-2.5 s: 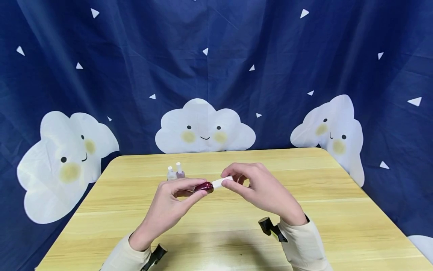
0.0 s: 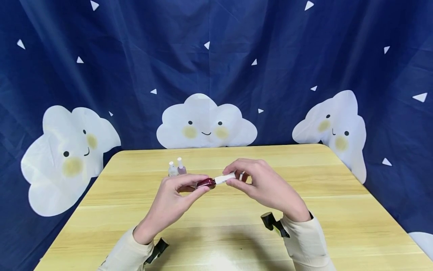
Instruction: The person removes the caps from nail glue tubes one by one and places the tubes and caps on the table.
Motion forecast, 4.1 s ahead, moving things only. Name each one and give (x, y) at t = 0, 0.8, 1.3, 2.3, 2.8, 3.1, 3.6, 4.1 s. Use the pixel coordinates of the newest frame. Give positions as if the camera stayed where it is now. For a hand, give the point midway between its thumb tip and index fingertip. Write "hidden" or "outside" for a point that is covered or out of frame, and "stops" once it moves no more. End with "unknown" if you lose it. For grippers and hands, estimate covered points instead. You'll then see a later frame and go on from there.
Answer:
white cap with dark red brush: (225, 178) (224, 179) (223, 178) (228, 175) (230, 174) (230, 173) (230, 172) (231, 169)
left hand: (209, 185) (209, 185) (209, 185) (203, 182) (201, 180) stops
right hand: (223, 181) (224, 181) (223, 180) (227, 177) (228, 176) (228, 176) (227, 176) (230, 173)

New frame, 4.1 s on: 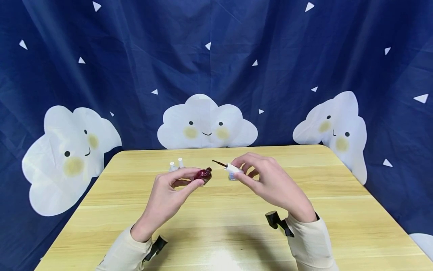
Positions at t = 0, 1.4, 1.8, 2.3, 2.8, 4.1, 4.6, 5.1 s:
dark red nail polish bottle: (202, 176) (223, 173) (230, 173) (233, 178) (234, 181) (235, 184) stops
white cap with dark red brush: (232, 169) (245, 163) (248, 169) (245, 175) (244, 180) (244, 182) stops
left hand: (203, 179) (222, 175) (229, 175) (231, 181) (233, 185) (233, 187) (225, 178) (196, 167)
right hand: (230, 173) (243, 169) (246, 174) (244, 180) (244, 185) (243, 187) (250, 182) (250, 170)

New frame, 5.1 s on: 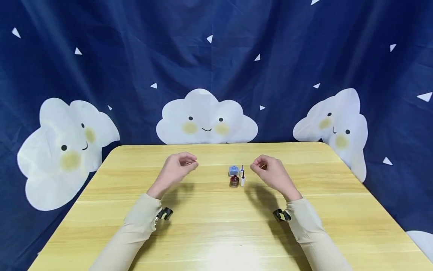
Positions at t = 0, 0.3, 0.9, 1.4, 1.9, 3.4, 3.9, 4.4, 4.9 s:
lilac nail polish bottle with white cap: (182, 164) (182, 164) (182, 164) (182, 164) (192, 161) (224, 165) (225, 168) stops
left hand: (196, 163) (176, 153) (177, 154) (180, 157) (187, 149) (219, 171) stops
right hand: (251, 167) (234, 165) (217, 175) (217, 177) (218, 176) (222, 165) (230, 157) (233, 161) (233, 160)

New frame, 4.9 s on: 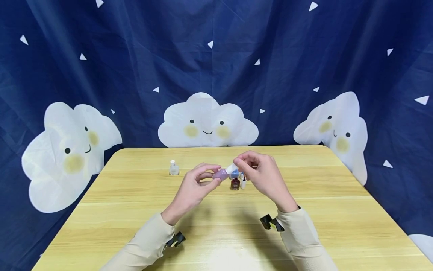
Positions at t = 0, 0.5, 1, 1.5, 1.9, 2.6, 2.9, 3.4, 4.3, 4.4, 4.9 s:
right hand: (233, 163) (232, 165) (233, 168) (232, 168) (231, 169) (234, 166) (234, 167) (234, 168) (234, 175) (234, 176) (236, 172)

